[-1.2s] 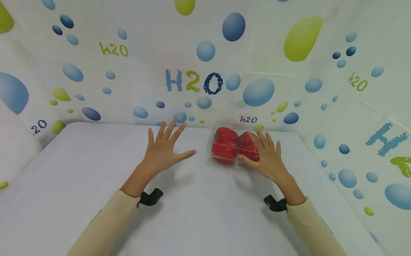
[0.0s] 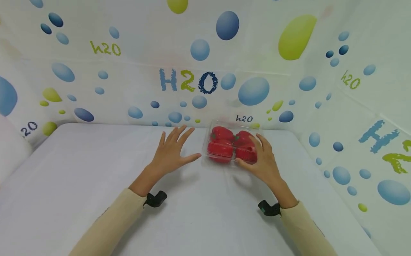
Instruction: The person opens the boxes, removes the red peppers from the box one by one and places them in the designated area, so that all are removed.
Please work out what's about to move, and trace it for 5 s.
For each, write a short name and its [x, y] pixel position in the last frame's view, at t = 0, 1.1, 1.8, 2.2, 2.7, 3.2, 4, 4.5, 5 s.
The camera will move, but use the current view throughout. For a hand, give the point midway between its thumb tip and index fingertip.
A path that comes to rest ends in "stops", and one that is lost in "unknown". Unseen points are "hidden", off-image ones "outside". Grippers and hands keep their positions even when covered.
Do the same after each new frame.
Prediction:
left hand: [191, 142] [200, 145] [206, 146] stops
right hand: [239, 149] [244, 152] [245, 153] [246, 153] [247, 152] [249, 152] [254, 151] stops

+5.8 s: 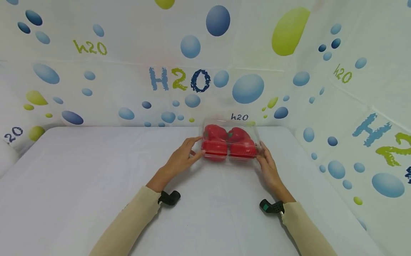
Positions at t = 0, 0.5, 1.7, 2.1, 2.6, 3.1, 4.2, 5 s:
clear plastic clamshell box: [229, 141] [231, 137] [229, 130] stops
left hand: [198, 146] [196, 143] [199, 146] [201, 147] [206, 146] [210, 146] stops

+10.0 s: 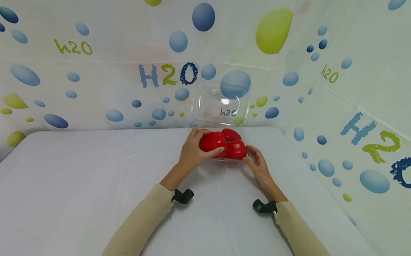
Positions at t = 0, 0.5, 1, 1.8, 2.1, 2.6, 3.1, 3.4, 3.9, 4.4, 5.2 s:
red bell pepper: [212, 144] [215, 146] [221, 151] [226, 156] [227, 157] [230, 160] [233, 164] [234, 166] [237, 173] [239, 176] [239, 182]
left hand: [211, 140] [214, 142] [219, 147] [225, 152] [226, 154] [229, 157] [233, 161] [234, 163] [238, 170] [239, 174] [239, 180]

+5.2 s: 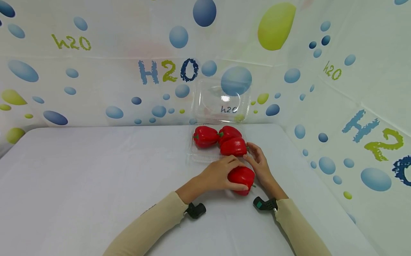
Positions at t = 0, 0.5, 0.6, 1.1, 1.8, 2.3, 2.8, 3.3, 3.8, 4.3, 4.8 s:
left hand: [240, 178] [240, 177] [240, 177] [239, 177] [239, 174] [238, 173] [234, 164] [228, 157] [226, 156] [225, 151] [227, 149]

